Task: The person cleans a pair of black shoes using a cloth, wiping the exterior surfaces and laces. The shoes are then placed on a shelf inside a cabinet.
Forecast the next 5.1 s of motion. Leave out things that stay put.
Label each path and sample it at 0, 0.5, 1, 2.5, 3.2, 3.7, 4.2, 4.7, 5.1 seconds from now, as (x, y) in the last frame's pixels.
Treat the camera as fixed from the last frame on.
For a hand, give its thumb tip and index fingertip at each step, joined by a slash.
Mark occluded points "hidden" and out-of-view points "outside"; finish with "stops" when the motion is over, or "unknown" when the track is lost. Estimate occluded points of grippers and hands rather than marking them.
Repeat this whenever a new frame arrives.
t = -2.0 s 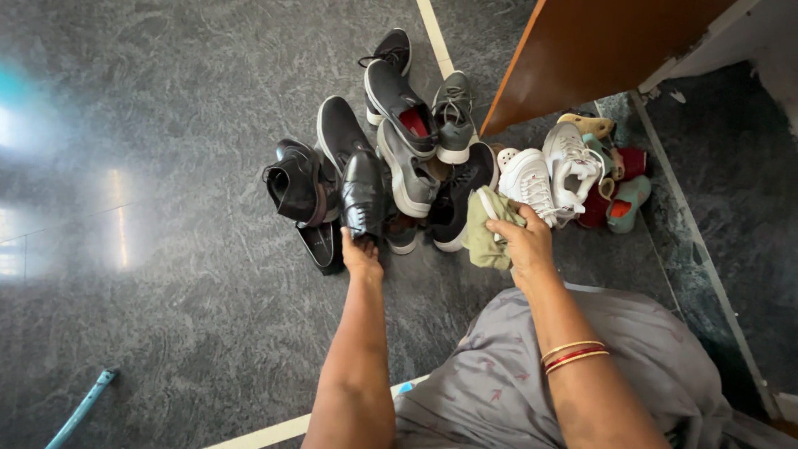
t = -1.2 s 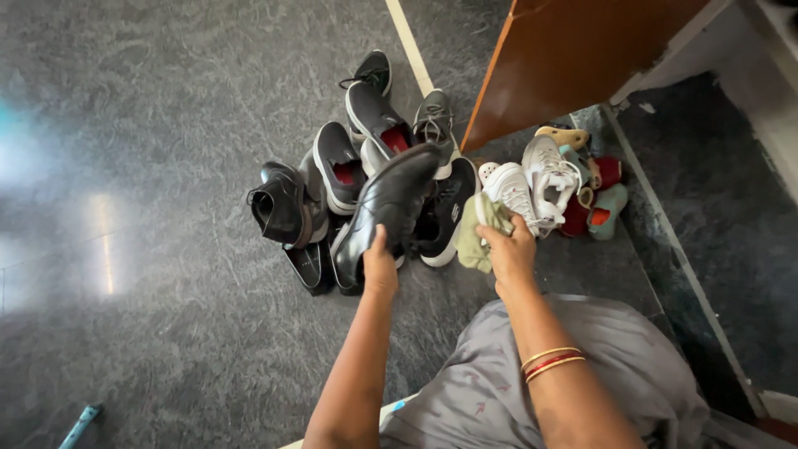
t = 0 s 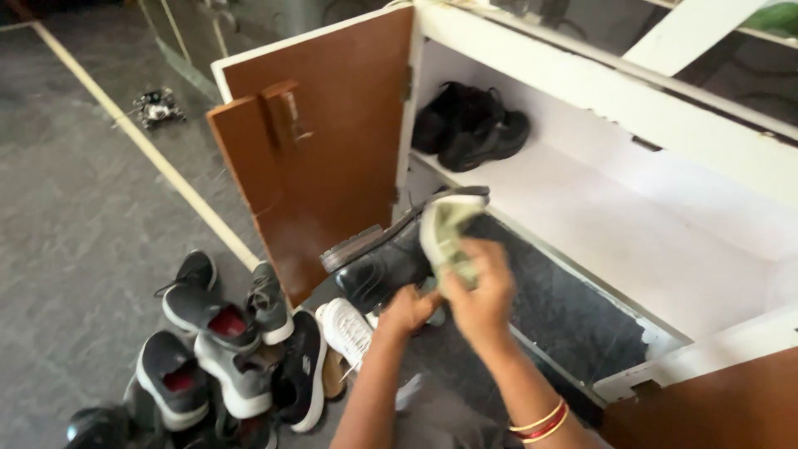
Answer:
black leather lace-up dress shoe: (393, 256) (477, 231) (512, 228) (539, 215) (536, 231) (527, 240) (533, 209) (550, 223) (551, 194)
olive green cloth: (449, 233) (561, 207) (647, 225) (664, 224) (654, 209) (588, 196) (572, 213) (638, 208) (580, 234)
left hand: (440, 289)/(430, 272) (512, 269)/(504, 257) (546, 265)/(534, 245) (545, 251)/(542, 239) (536, 259)/(537, 257) (561, 287)/(549, 276) (526, 238)/(541, 228) (535, 250)/(542, 267) (511, 218)/(533, 212)
right hand: (450, 269)/(461, 246) (537, 228)/(555, 205) (622, 236)/(643, 212) (638, 239)/(669, 223) (634, 244)/(653, 207) (608, 241)/(597, 209) (569, 251)/(573, 224) (628, 228)/(646, 205) (567, 249)/(580, 220)

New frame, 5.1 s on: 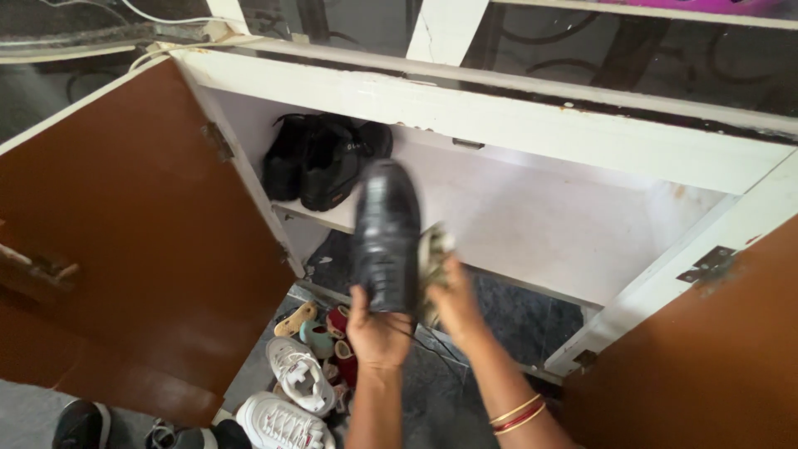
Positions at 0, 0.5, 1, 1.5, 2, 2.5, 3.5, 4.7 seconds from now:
black leather lace-up dress shoe: (387, 243) (400, 250) (312, 263) (343, 254) (396, 276) (414, 288) (373, 290) (409, 271)
olive green cloth: (434, 266) (459, 229) (395, 314) (397, 325) (488, 246) (332, 338) (407, 261) (371, 295)
left hand: (356, 287)/(378, 267) (362, 291)/(386, 272) (297, 310)/(312, 284) (325, 297)/(342, 272) (410, 301)/(408, 294) (431, 339)/(434, 327) (416, 326)/(416, 323) (424, 334)/(403, 309)
right hand: (428, 286)/(429, 252) (438, 263)/(456, 228) (398, 328)/(400, 300) (392, 323)/(391, 296) (478, 256)/(492, 225) (354, 364)/(334, 355) (425, 294)/(409, 269) (392, 328)/(371, 318)

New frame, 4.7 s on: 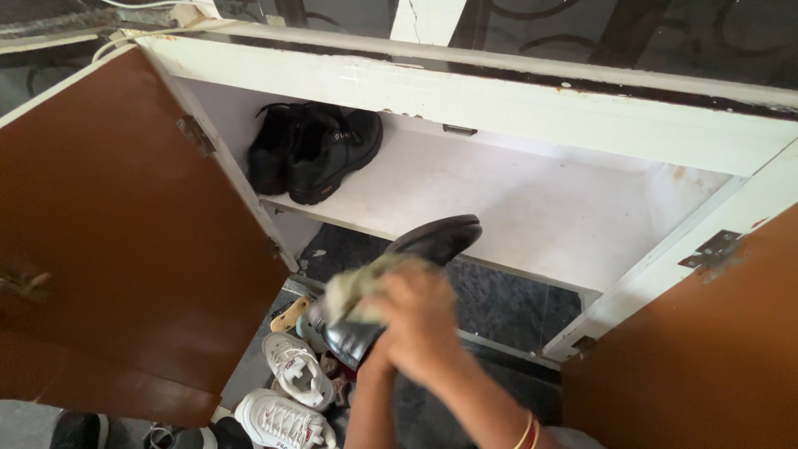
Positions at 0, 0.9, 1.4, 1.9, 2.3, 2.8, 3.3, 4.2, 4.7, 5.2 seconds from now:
black leather lace-up dress shoe: (405, 259) (393, 271) (368, 251) (379, 259) (425, 236) (411, 259) (381, 259) (394, 254) (409, 249) (408, 249)
olive green cloth: (364, 287) (474, 246) (399, 343) (423, 293) (474, 235) (460, 240) (413, 262) (470, 344) (464, 327) (548, 208)
left hand: (421, 323)/(400, 298) (424, 305)/(420, 285) (355, 289)/(372, 271) (395, 278)/(414, 274) (422, 298)/(424, 269) (376, 275)/(401, 264) (357, 268)/(368, 251) (383, 283)/(362, 250) (406, 289)/(372, 246) (405, 292)/(373, 245)
right hand: (387, 320)/(365, 311) (463, 260)/(475, 228) (401, 303)/(387, 302) (405, 301)/(408, 270) (465, 261)/(467, 242) (448, 264)/(452, 241) (428, 292)/(419, 279) (433, 314)/(435, 318) (446, 298)/(452, 301) (534, 237)/(556, 199)

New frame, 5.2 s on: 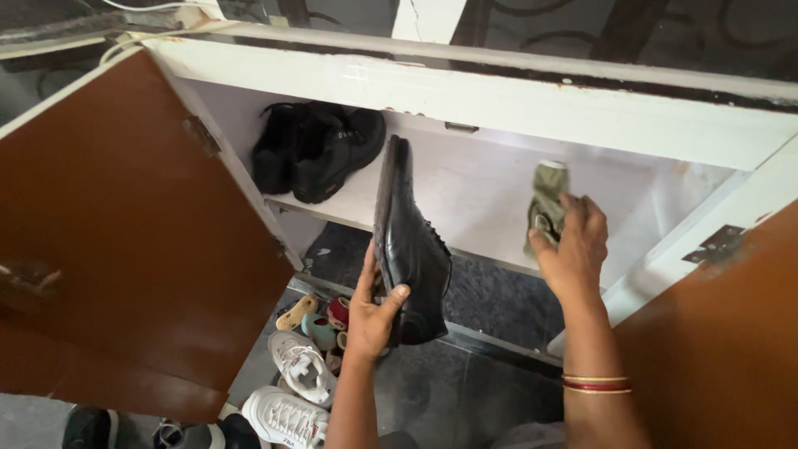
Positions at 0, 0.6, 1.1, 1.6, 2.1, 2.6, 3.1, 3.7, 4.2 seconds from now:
black leather lace-up dress shoe: (409, 247) (394, 245) (457, 250) (474, 226) (497, 214) (496, 209) (510, 197) (500, 206) (494, 202)
olive green cloth: (546, 206) (575, 204) stops
left hand: (406, 289)/(374, 243) (388, 283)/(362, 245) (423, 255)/(457, 254) (473, 243)/(457, 230) (530, 299)/(502, 218) (527, 244)/(483, 177) (516, 178)/(515, 159) (511, 148)/(513, 154) (446, 143)/(454, 147)
right hand: (533, 235)/(555, 197) (452, 275)/(445, 274) (510, 218)/(494, 221) (520, 213)/(507, 215) (539, 190)/(529, 188) (549, 167)/(541, 171) (541, 167)/(525, 167) (517, 183)/(516, 170) (542, 169)/(536, 171)

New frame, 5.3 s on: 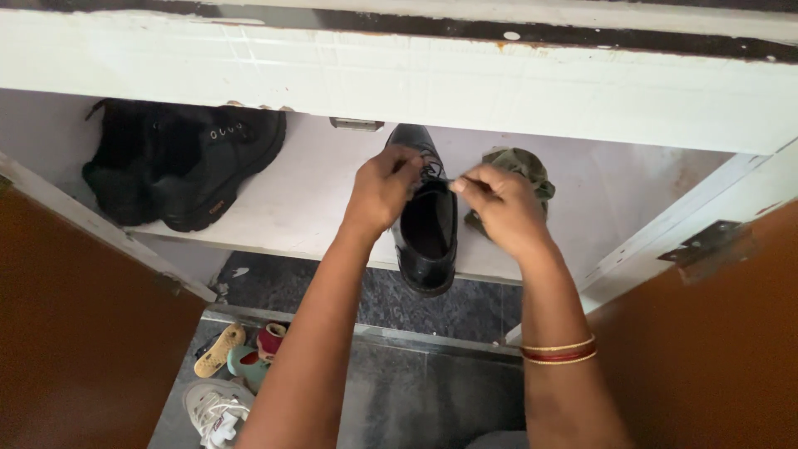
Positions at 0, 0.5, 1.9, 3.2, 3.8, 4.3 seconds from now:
black leather lace-up dress shoe: (423, 215) (434, 225) (428, 222) (433, 225) stops
left hand: (418, 165)/(421, 167) (450, 188)/(444, 179) (449, 172)/(444, 181) (444, 184)/(442, 187) (453, 177)/(457, 173) (448, 184)/(427, 147)
right hand: (458, 184)/(459, 184) (460, 177)/(457, 178) (447, 192)/(453, 166) (469, 173)/(462, 176) (464, 174)/(465, 162) (456, 183)/(451, 173)

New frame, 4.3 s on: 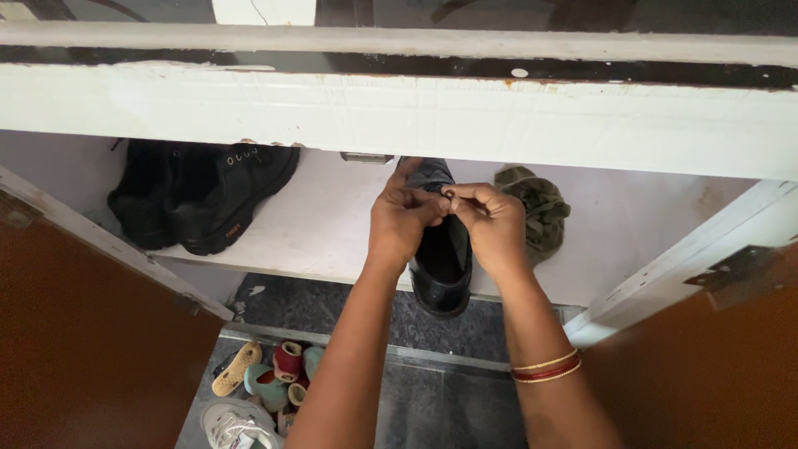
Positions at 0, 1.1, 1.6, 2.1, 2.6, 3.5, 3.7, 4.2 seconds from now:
left hand: (446, 201)/(424, 165) (442, 192)/(439, 192) (441, 188)/(437, 191) (436, 187)/(431, 192) (431, 178)/(429, 187) (395, 232)/(384, 227) (412, 211)/(402, 197) (429, 193)/(424, 189)
right hand: (454, 200)/(448, 190) (452, 204)/(452, 189) (451, 196)/(458, 193) (445, 203)/(453, 198) (464, 197)/(471, 196) (491, 190)/(487, 195) (464, 208)/(467, 202) (479, 201)/(475, 202)

